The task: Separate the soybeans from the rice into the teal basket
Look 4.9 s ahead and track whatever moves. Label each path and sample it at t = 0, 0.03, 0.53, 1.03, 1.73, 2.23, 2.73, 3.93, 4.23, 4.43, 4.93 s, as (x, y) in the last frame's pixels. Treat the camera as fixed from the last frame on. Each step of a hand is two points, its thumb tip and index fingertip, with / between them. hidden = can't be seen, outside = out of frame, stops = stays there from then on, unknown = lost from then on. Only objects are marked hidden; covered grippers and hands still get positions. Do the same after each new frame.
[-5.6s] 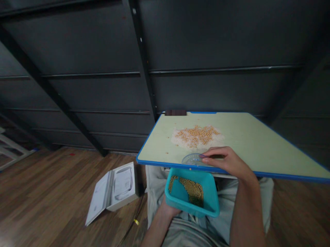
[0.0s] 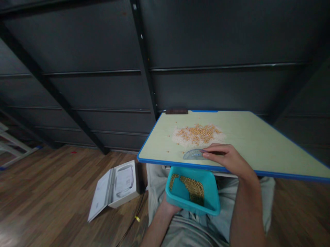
clear plastic protractor: (194, 154) (194, 154) (194, 148) (194, 153) (203, 137) (201, 140) (199, 142) (198, 142) (198, 144) (198, 144) (196, 147)
right hand: (203, 155)/(201, 155) (203, 155)/(201, 154) (203, 150)/(200, 149) (202, 153)/(200, 153) (211, 140)/(210, 139) (209, 143)/(208, 140) (209, 143)/(207, 141) (208, 144)/(206, 142) (207, 146)/(204, 144) (206, 146)/(204, 144) (205, 148)/(202, 147)

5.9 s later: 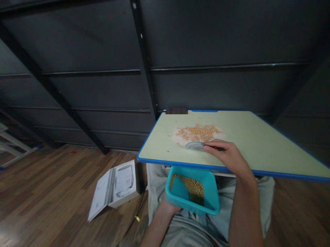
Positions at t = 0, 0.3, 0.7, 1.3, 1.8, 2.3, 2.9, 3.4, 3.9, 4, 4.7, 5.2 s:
clear plastic protractor: (195, 146) (199, 141) (195, 146) (194, 149) (194, 148) (195, 145) (194, 150) (194, 150) (194, 148) (194, 149) (193, 152) (193, 155)
right hand: (205, 147)/(202, 147) (207, 144)/(205, 142) (205, 147)/(202, 147) (203, 151)/(201, 150) (203, 150)/(200, 149) (204, 148)/(202, 147) (203, 152)/(200, 151) (204, 151)/(200, 149) (204, 149)/(200, 149) (203, 151)/(200, 150) (202, 153)/(199, 151) (202, 156)/(199, 154)

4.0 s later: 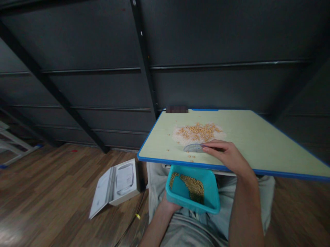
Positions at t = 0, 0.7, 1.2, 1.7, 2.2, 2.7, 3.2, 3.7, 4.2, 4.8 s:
clear plastic protractor: (194, 148) (193, 151) (193, 153) (193, 156) (193, 151) (193, 143) (188, 149) (188, 155) (189, 153) (196, 140)
left hand: (180, 176)/(191, 178) (180, 177)/(190, 180) (180, 177)/(189, 179) (180, 177)/(188, 178) (180, 177)/(188, 177) (180, 178)/(187, 178) (181, 180)/(186, 184) (180, 177)/(188, 179) stops
right hand: (203, 149)/(200, 149) (203, 152)/(199, 149) (202, 155)/(199, 152) (203, 157)/(200, 155) (202, 153)/(199, 150) (202, 146)/(200, 143) (197, 150)/(193, 148) (197, 155)/(194, 153) (197, 154)/(195, 153) (205, 141)/(201, 140)

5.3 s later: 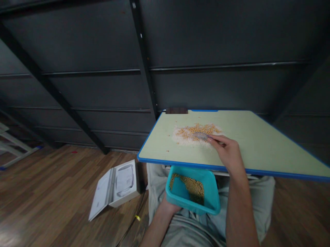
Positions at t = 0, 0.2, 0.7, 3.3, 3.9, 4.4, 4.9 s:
clear plastic protractor: (202, 136) (200, 137) (199, 139) (190, 150) (196, 140) (194, 143) (193, 145)
right hand: (208, 139)/(206, 137) (208, 139)/(205, 138) (206, 140)/(205, 138) (199, 151)/(198, 151) (205, 142)/(203, 141) (203, 143)/(200, 141) (202, 144)/(199, 142)

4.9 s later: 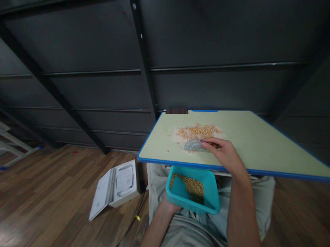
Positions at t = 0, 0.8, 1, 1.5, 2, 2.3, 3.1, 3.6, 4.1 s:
left hand: (180, 179)/(187, 183) (182, 177)/(192, 177) (180, 177)/(189, 180) (180, 179)/(187, 180) unknown
right hand: (202, 144)/(200, 142) (202, 146)/(200, 146) (201, 148)/(199, 147) (200, 149)/(199, 149) (199, 149)/(198, 149) (204, 142)/(202, 141) (202, 144)/(200, 143) (202, 144)/(200, 143) (200, 147)/(198, 147)

